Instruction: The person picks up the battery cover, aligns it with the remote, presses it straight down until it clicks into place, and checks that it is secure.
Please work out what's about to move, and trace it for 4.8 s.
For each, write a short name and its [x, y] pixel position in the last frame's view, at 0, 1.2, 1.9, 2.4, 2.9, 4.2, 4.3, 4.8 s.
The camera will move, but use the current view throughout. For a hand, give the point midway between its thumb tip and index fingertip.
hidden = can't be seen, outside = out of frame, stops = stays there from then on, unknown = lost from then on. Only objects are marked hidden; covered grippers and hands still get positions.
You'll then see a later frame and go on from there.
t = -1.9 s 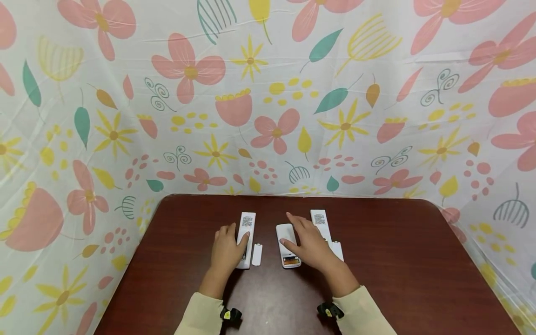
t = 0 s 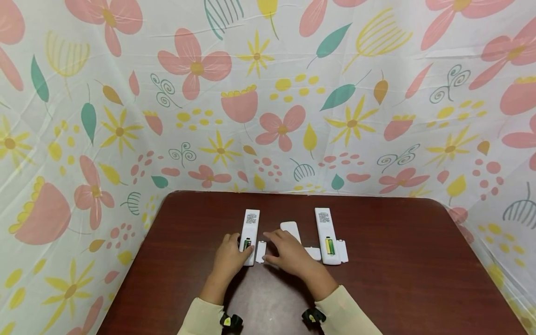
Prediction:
long white remote with printed label: [250, 234] [250, 234] [250, 234] [249, 234] [250, 234] [255, 228] [255, 228] [259, 224]
narrow white battery cover: [260, 251] [260, 250] [260, 251] [260, 251] [261, 251] [264, 242] [266, 242] [272, 238]
left hand: [255, 242] [256, 244] [255, 245] [256, 246] [256, 246] [262, 240] [263, 239] [267, 236]
right hand: [272, 246] [266, 248] [266, 250] [265, 251] [265, 251] [269, 242] [271, 240] [279, 236]

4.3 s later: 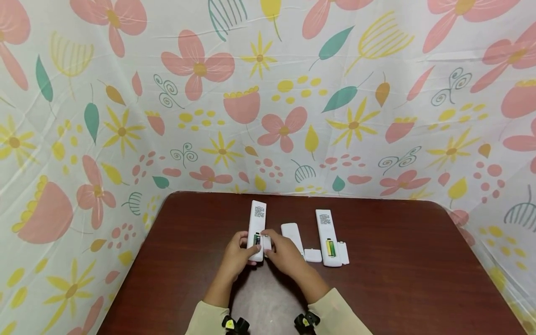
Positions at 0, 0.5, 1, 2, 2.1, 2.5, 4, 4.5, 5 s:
long white remote with printed label: [256, 229] [260, 225] [265, 223] [274, 222] [276, 222] [277, 222] [280, 223] stops
narrow white battery cover: [266, 243] [273, 239] [282, 235] [282, 234] [281, 235] stops
left hand: [264, 240] [268, 237] [272, 237] [280, 240] [280, 240] [282, 240] stops
right hand: [272, 242] [279, 237] [287, 229] [290, 228] [289, 229] [288, 231] [288, 235] [289, 237] [295, 230]

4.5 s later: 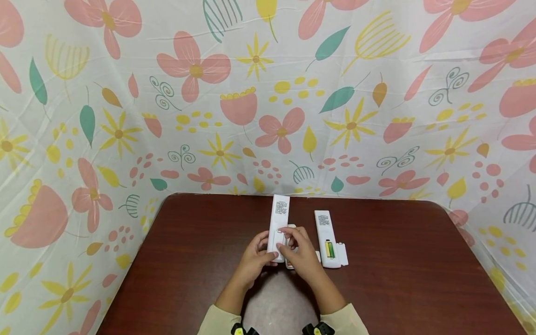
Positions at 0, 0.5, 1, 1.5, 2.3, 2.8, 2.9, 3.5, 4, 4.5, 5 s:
right hand: [287, 238] [294, 232] stops

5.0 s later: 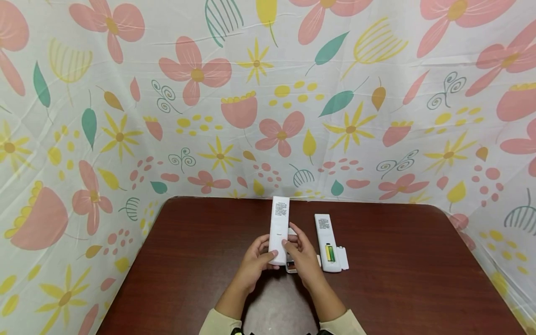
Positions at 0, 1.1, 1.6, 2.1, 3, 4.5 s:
long white remote with printed label: [279, 229] [265, 226] [262, 229] [260, 232] [254, 234] [254, 238]
narrow white battery cover: [278, 247] [265, 240] [261, 243] [259, 245] [253, 246] [252, 250]
left hand: [284, 244] [270, 238] [267, 238] [265, 240] [260, 241] [256, 246]
right hand: [295, 231] [280, 242] [277, 246] [274, 248] [268, 249] [265, 254]

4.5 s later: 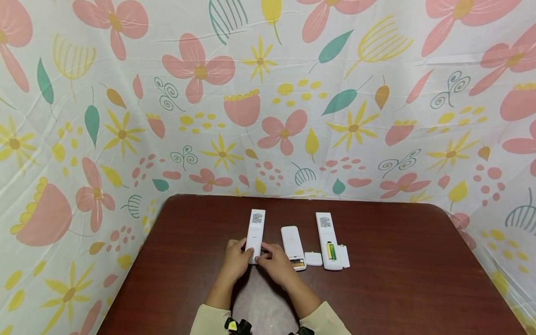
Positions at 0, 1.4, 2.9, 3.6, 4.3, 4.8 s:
left hand: [257, 243] [268, 238] [285, 245] [289, 248] [292, 251] [293, 252]
right hand: [267, 251] [276, 244] [308, 245] [315, 253] stops

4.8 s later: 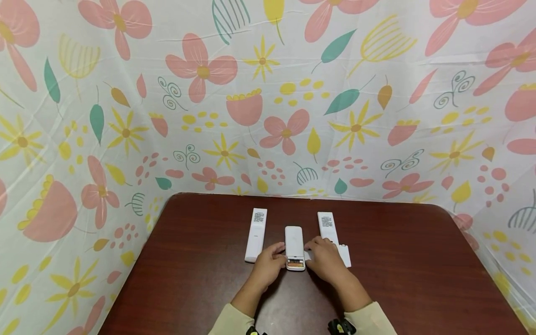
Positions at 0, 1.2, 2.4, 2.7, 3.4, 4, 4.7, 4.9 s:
short rounded white remote: [295, 248] [293, 248] [288, 236] [288, 234] [285, 227] [282, 225] stops
small squarish white battery cover: [307, 256] [305, 256] [303, 252] [308, 247] [311, 240] [310, 235] [301, 237] [299, 238]
left hand: [294, 251] [297, 249] [289, 239] [289, 237] [286, 234] stops
right hand: [315, 256] [312, 258] [309, 251] [311, 244] [317, 234] [317, 229] [308, 236] [306, 236]

